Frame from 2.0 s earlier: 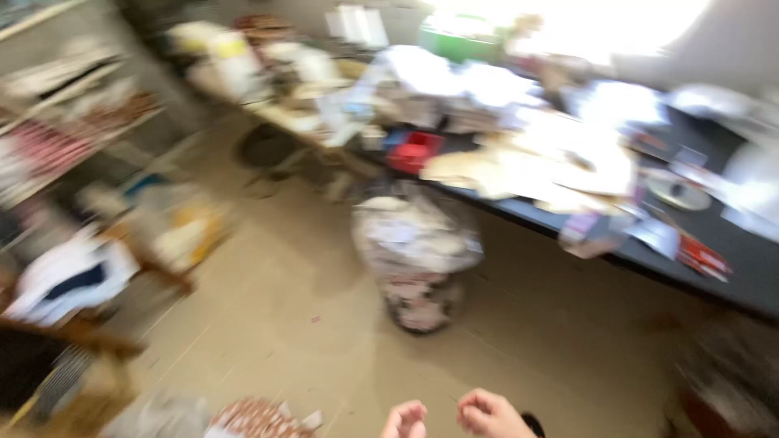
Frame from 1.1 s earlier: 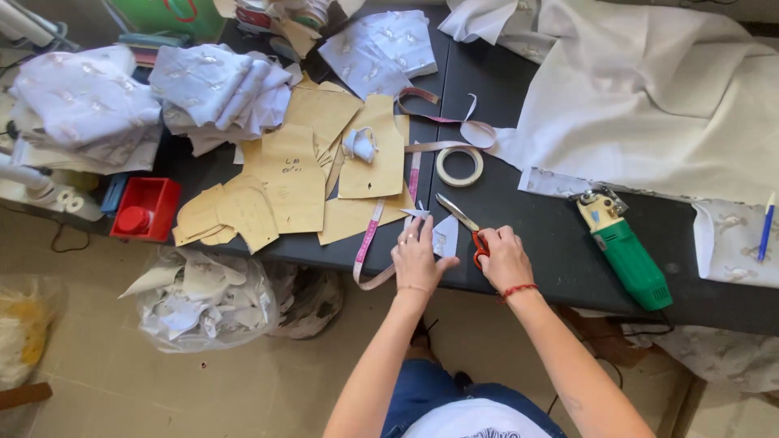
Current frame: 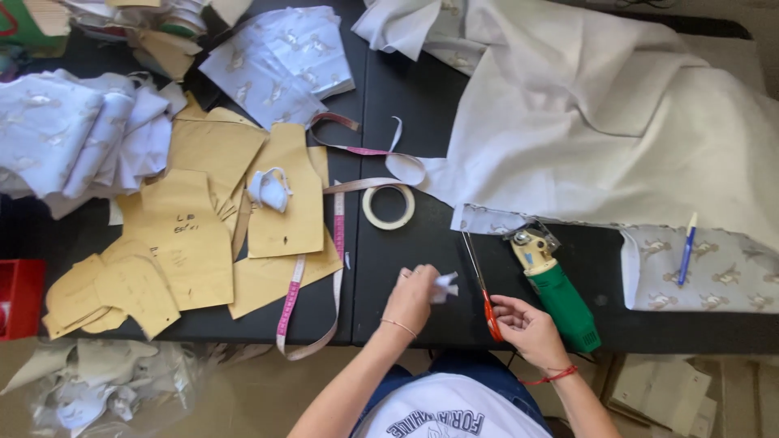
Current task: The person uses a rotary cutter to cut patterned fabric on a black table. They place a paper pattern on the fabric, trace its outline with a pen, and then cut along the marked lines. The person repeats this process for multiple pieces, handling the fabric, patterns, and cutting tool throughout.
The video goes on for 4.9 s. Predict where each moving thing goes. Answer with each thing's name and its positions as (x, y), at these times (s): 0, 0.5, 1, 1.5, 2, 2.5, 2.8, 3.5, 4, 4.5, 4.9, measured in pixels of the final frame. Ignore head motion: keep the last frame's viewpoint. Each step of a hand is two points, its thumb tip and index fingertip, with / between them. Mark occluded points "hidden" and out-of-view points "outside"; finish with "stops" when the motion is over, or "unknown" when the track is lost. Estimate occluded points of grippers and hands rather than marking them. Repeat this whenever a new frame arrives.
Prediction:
orange-handled scissors: (483, 292) (647, 336) (657, 264) (559, 266) (368, 287) (377, 270) (374, 263) (362, 258) stops
green electric rotary cutter: (555, 290) (555, 290) (555, 290) (555, 290) (555, 290) (555, 290) (555, 290) (555, 290) (552, 271) (473, 267) (481, 267)
strip of printed fabric: (489, 220) (500, 219) (579, 201) (433, 280) (52, 378) (49, 401) (49, 401) (49, 401) hidden hidden hidden
crumpled pale blue fabric scrap: (269, 190) (269, 190) (269, 190) (269, 190) (269, 190) (271, 187) (236, 207) hidden hidden hidden hidden
left hand: (435, 286)/(432, 286) (489, 222)/(480, 205) (540, 200)/(528, 193) (422, 305)/(408, 297) (75, 379)/(60, 397) (236, 218)/(248, 197) (197, 217)/(197, 207) (137, 291)/(101, 272) (417, 252)/(434, 247) (509, 198)/(522, 192) (492, 200)/(461, 179)
right hand: (493, 325)/(492, 299) (632, 347)/(627, 343) (682, 266)/(630, 271) (543, 299)/(544, 285) (351, 322)/(358, 304) (369, 301)/(375, 276) (363, 292)/(370, 268) (347, 287)/(359, 260) (545, 296)/(576, 267) (466, 299)/(480, 252) (641, 233)/(655, 227)

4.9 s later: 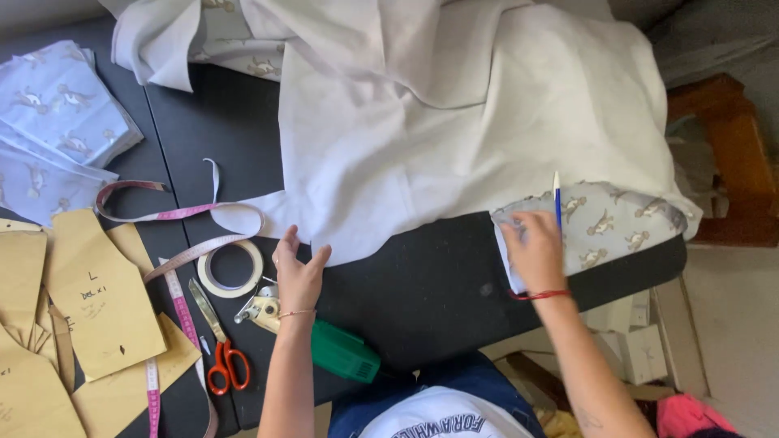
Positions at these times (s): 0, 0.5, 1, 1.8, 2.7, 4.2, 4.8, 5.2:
blue and white pen: (557, 202) (558, 246) (652, 267) hidden (605, 196) (490, 150) (513, 172) (510, 194)
large grey animal-print fabric: (469, 128) (484, 134) (492, 155) (475, 145) (457, 128) (464, 152) (461, 151) (461, 145)
left hand: (328, 252)/(293, 232) (341, 245)/(297, 242) (380, 309)/(385, 307) (371, 258)/(357, 262) (307, 239)/(299, 230) (300, 165)/(290, 167) (356, 244)/(341, 247) (437, 237)/(434, 214)
right hand: (498, 235)/(509, 225) (582, 278)/(569, 247) (684, 285)/(651, 268) (710, 141)/(697, 107) (596, 197)/(595, 228) (516, 155)/(489, 146) (522, 188)/(529, 181) (501, 180)/(503, 177)

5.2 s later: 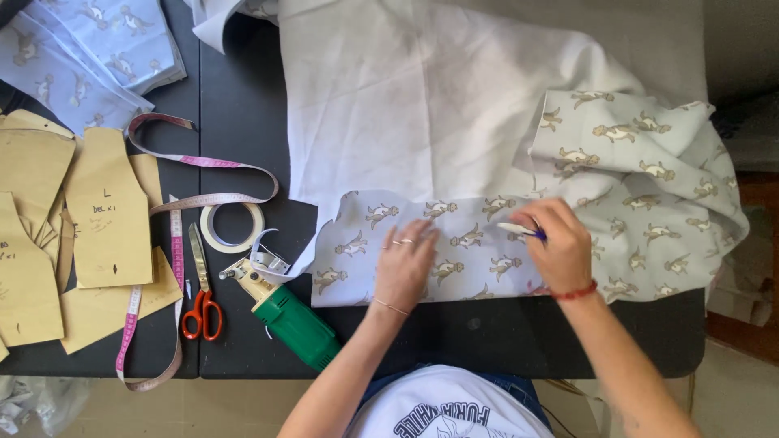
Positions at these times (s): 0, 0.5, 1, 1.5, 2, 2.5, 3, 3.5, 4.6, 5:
blue and white pen: (523, 230) (470, 260) (445, 289) (488, 293) (475, 243) (472, 231) (550, 268) (561, 280) (428, 289) (422, 288)
brown paper bodice pattern: (110, 211) (110, 211) (92, 216) (392, 255) (396, 279) (395, 274) (396, 285) (396, 285) (397, 283) (389, 282)
large grey animal-print fabric: (487, 164) (472, 170) (472, 170) (472, 170) (472, 170) (472, 170) (489, 170) (490, 171) (490, 167) (492, 162)
left hand: (435, 251)/(438, 227) (395, 286)/(394, 259) (101, 287)/(94, 277) (421, 326)/(422, 307) (306, 301)/(298, 270) (280, 296)/(278, 260) (327, 298)/(313, 293) (313, 302)/(308, 306) (317, 272)/(320, 253) (403, 294)/(380, 259)
right hand: (517, 213)/(521, 211) (461, 251)/(460, 226) (421, 278)/(435, 245) (453, 263)/(457, 251) (447, 243)/(464, 217) (462, 225)/(460, 214) (529, 260)/(540, 263) (547, 273)/(548, 273) (407, 290)/(412, 267) (402, 292)/(408, 268)

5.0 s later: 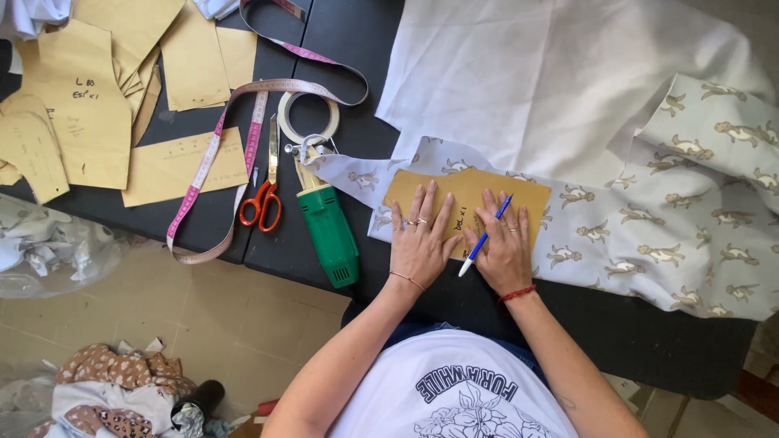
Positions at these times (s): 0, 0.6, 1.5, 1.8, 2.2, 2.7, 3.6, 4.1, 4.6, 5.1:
blue and white pen: (484, 236) (491, 238) (477, 190) (415, 175) (431, 151) (498, 172) (596, 198) (428, 228) (443, 267) (472, 255)
pink and white measuring tape: (258, 100) (258, 100) (258, 100) (258, 100) (258, 100) (258, 100) (258, 100) (258, 100) (258, 100) (243, 91)
left hand: (464, 237)/(454, 195) (465, 239)/(454, 197) (460, 241)/(448, 199) (459, 240)/(444, 206) (458, 238)/(444, 202) (459, 241)/(447, 197) (451, 234)/(446, 196) (396, 201)/(414, 203) (401, 199)/(415, 202) (259, 112)/(261, 111)
right hand: (463, 235)/(475, 213) (467, 236)/(478, 214) (455, 176)/(444, 173) (394, 186)/(393, 182) (408, 156)/(410, 155) (473, 166)/(476, 170) (574, 185)/(572, 188) (407, 221)/(405, 215) (420, 254)/(420, 250) (452, 235)/(444, 226)

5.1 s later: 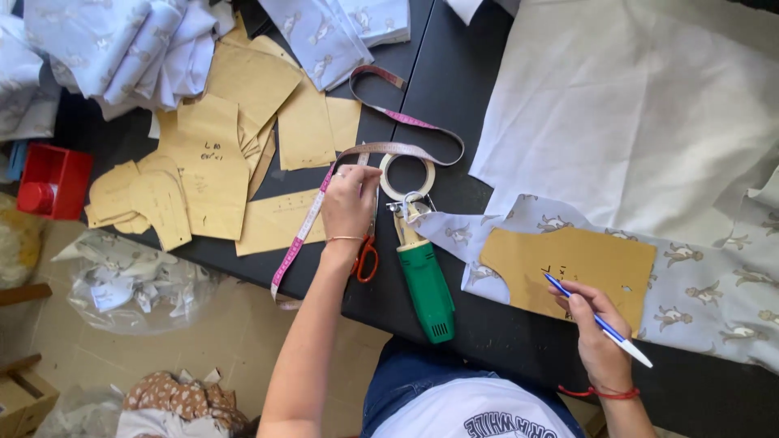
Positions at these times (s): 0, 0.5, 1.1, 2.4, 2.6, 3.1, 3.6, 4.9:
blue and white pen: (598, 320) (624, 345) (751, 347) (743, 349) (730, 348) (737, 373) (685, 344) (724, 302)
pink and white measuring tape: (355, 153) (416, 104) (518, 217) (506, 208) (509, 209) (510, 205) (494, 202) (494, 202)
left hand: (381, 176)/(383, 175) (419, 77)/(409, 79) (697, 314)/(669, 301) (670, 299)/(695, 298) (669, 298)/(697, 298) (662, 287)/(691, 288) (654, 345)/(698, 285) (654, 346)/(692, 290)
right hand: (574, 298)/(561, 286) (612, 308)/(594, 286) (712, 332)/(723, 313) (736, 318)/(745, 307) (719, 313)/(727, 309) (738, 324)/(728, 314) (679, 323)/(706, 340) (722, 276)/(731, 272)

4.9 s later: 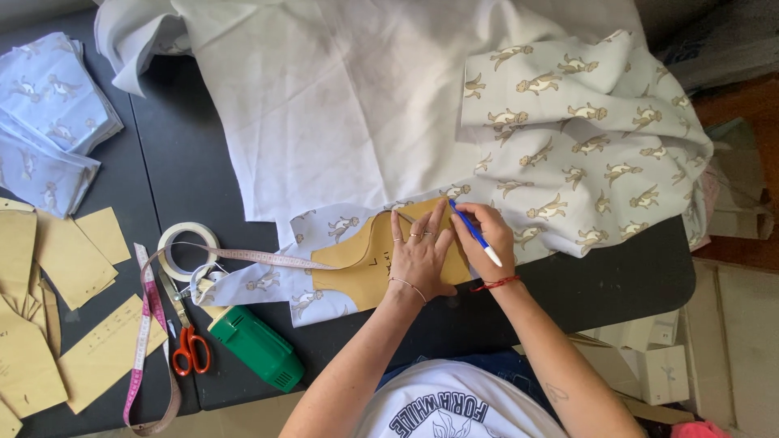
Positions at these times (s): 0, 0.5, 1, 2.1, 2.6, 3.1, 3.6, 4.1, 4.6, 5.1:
green electric rotary cutter: (251, 341) (251, 341) (251, 341) (251, 341) (251, 341) (251, 341) (233, 326) (372, 425) (511, 363) (506, 344)
blue and white pen: (475, 232) (567, 301) (538, 289) stops
pink and white measuring tape: (237, 253) (237, 253) (158, 212) hidden hidden (143, 293) stops
brown paper bodice pattern: (389, 255) (389, 258) (387, 259) outside outside hidden hidden hidden hidden hidden
left hand: (451, 294)/(450, 234) (436, 285)/(436, 232) (55, 208)/(53, 205) outside outside outside outside (209, 385)/(223, 383) (438, 322)/(444, 294) (437, 320)/(441, 295)
right hand: (454, 216)/(458, 210) (527, 302)/(535, 306) (473, 279)/(482, 269) outside outside outside (239, 367)/(238, 327) outside/(345, 403) (489, 380)/(507, 350) (477, 353)/(494, 331)

